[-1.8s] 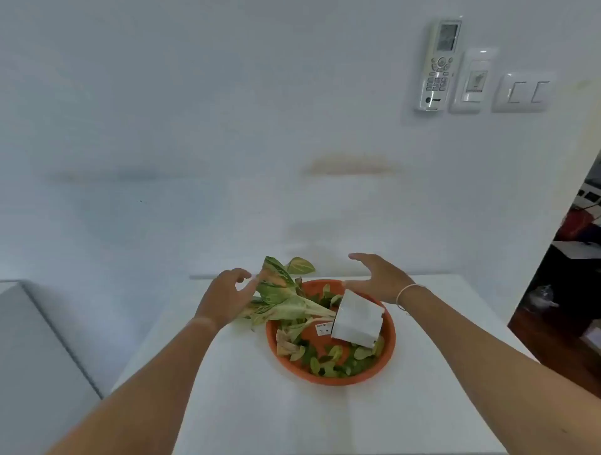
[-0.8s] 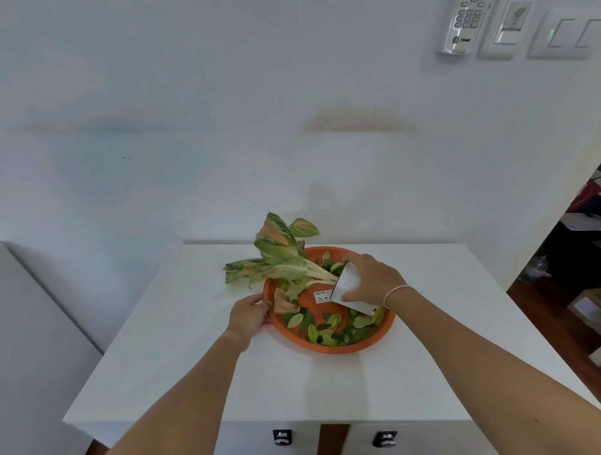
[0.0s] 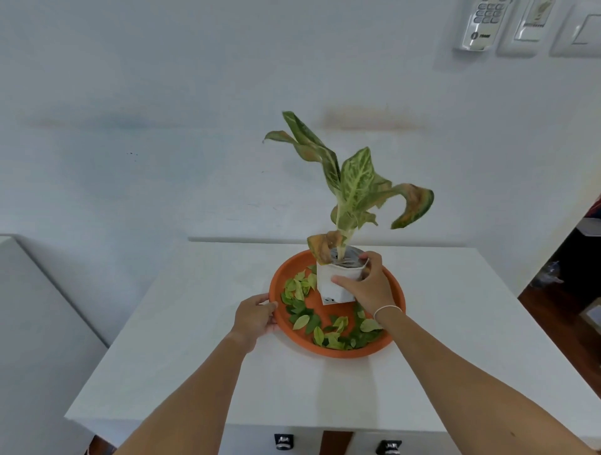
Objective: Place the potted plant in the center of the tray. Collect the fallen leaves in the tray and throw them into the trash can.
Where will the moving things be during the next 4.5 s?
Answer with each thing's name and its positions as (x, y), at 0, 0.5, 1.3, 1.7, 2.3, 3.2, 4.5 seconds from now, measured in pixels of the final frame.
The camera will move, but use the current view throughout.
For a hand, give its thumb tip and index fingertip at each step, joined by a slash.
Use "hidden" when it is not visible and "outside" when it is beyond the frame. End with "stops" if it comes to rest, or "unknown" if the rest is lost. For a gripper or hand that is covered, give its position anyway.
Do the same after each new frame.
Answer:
leafy plant in white pot: (341, 259) (343, 270) (338, 271) (339, 273) (335, 265) (338, 267) (339, 270)
left hand: (274, 304)/(279, 298) (274, 304)/(277, 297) (274, 307)/(278, 299) (275, 306)/(279, 298) (274, 305)/(276, 299) (275, 306)/(273, 299) (329, 336)/(307, 307)
right hand: (331, 278)/(356, 256) (328, 291)/(354, 261) (329, 296)/(354, 265) (328, 298)/(352, 271) (314, 286)/(359, 258) (323, 294)/(361, 259) (340, 341)/(359, 299)

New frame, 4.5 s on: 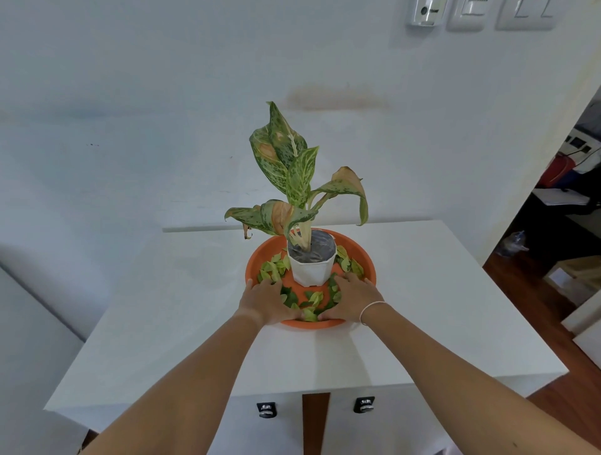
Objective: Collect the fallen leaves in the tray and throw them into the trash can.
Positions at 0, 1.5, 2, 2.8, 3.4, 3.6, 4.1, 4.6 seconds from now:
handful of fallen green leaves: (329, 297) (312, 308) (335, 298) (333, 293) (341, 281) (337, 273) (335, 278) (340, 291)
left hand: (304, 310)/(284, 286) (287, 292)/(293, 296) (304, 308)/(294, 305) (284, 288)/(302, 277) (283, 292)/(296, 294) (280, 292)/(293, 297) (287, 277)/(287, 289) (299, 292)/(291, 295)
right hand: (315, 313)/(333, 274) (320, 304)/(310, 305) (338, 291)/(336, 290) (337, 285)/(333, 285) (345, 274)/(343, 284) (340, 263)/(342, 280) (332, 279)/(332, 276) (335, 285)/(339, 291)

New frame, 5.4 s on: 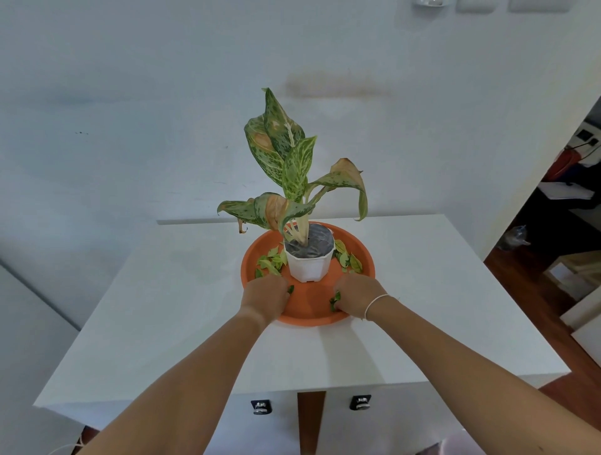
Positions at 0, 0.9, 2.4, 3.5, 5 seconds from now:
handful of fallen green leaves: (287, 290) (268, 281) (265, 278) (267, 291) (271, 282)
handful of fallen green leaves: (335, 299) (351, 292) (326, 288) (292, 298) (351, 287)
left hand: (285, 282)/(282, 292) (265, 270)/(259, 283) (265, 270)/(257, 284) (267, 281)/(270, 284) (274, 277)/(268, 292)
right hand: (338, 296)/(344, 303) (338, 279)/(342, 284) (316, 298)/(326, 300) (283, 304)/(276, 300) (345, 286)/(349, 297)

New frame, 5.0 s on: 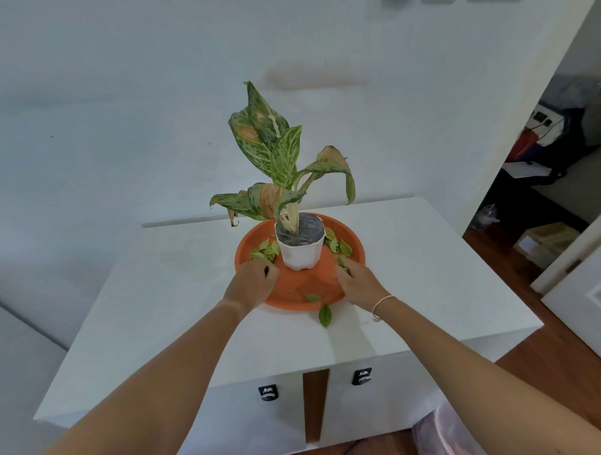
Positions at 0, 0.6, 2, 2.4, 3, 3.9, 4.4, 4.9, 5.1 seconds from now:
handful of fallen green leaves: (267, 272) (284, 272) hidden hidden hidden (429, 290) (540, 369) (473, 426) (466, 436)
handful of fallen green leaves: (345, 269) (354, 305) (333, 273) hidden hidden (494, 297) (574, 395) (507, 454) outside
left hand: (270, 267)/(266, 282) (289, 265)/(282, 283) (298, 283)/(291, 280) (293, 284)/(288, 288) (295, 279)/(287, 287) (449, 281)/(446, 279) (586, 347)/(590, 346) (512, 391)/(516, 404) (499, 393)/(508, 408)
right hand: (338, 269)/(343, 279) (342, 302)/(342, 314) (316, 271)/(335, 281) (305, 293)/(317, 285) (307, 277)/(309, 273) (500, 283)/(504, 287) outside (536, 430)/(535, 425) (521, 429)/(516, 428)

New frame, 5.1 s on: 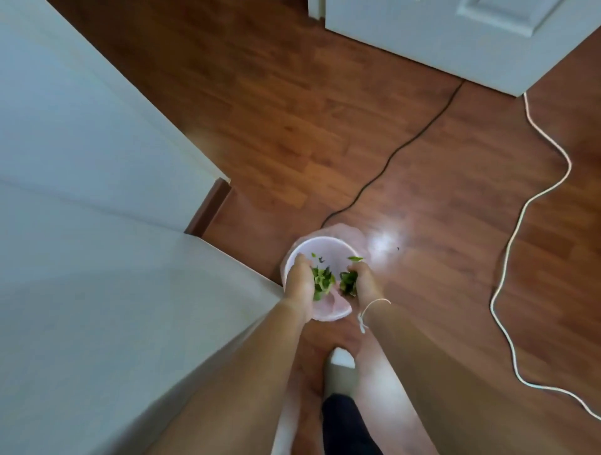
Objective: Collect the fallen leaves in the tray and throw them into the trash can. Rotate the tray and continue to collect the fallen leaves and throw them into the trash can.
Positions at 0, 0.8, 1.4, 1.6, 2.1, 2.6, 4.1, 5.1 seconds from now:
handful of fallen green leaves: (348, 281) (329, 275) (329, 275) (329, 275) hidden hidden hidden hidden
left hand: (305, 255)/(323, 262) (313, 247)/(319, 257) (232, 31)/(249, 79) unknown
right hand: (347, 269)/(342, 271) (350, 268)/(347, 274) (328, 116)/(325, 136) unknown

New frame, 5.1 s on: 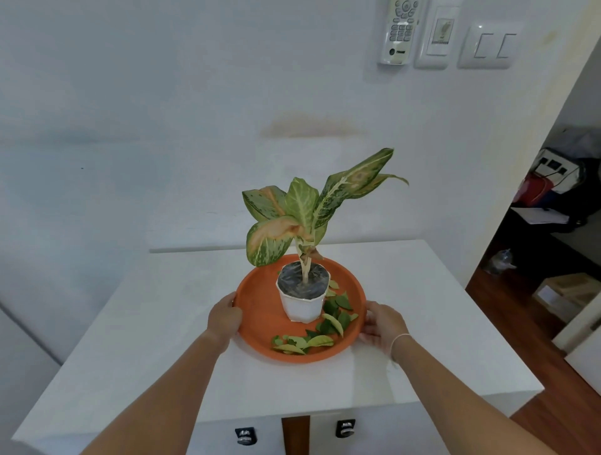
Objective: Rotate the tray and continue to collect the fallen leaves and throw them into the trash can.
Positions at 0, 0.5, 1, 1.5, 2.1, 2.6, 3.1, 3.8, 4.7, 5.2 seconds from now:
leafy plant in white pot: (303, 279) (317, 265) stops
round orange tray: (300, 309) (314, 290) stops
handful of yellow-green leaves: (300, 343) (293, 317) (291, 315) (290, 317) (299, 316) (309, 319) (307, 320) (297, 305) (293, 313) (288, 312)
handful of dark green leaves: (336, 315) (339, 310) (339, 314) (336, 318) (330, 315) (323, 319) (321, 321) (343, 309) (351, 306) (358, 305)
left hand: (234, 313)/(236, 293) (257, 309)/(258, 297) (262, 309)/(259, 292) (264, 300)/(261, 284) (319, 326)/(291, 315) (305, 316)/(310, 319) (298, 316)/(306, 328) (287, 301)/(299, 301) (281, 297)/(296, 289) (280, 291)/(292, 300)
right hand: (364, 305)/(360, 312) (357, 323)/(350, 323) (357, 325)/(352, 327) (362, 304)/(371, 288) (309, 325)/(331, 313) (327, 318)/(320, 311) (326, 318)/(319, 321) (335, 306)/(330, 298) (343, 307)/(336, 292) (353, 292)/(353, 301)

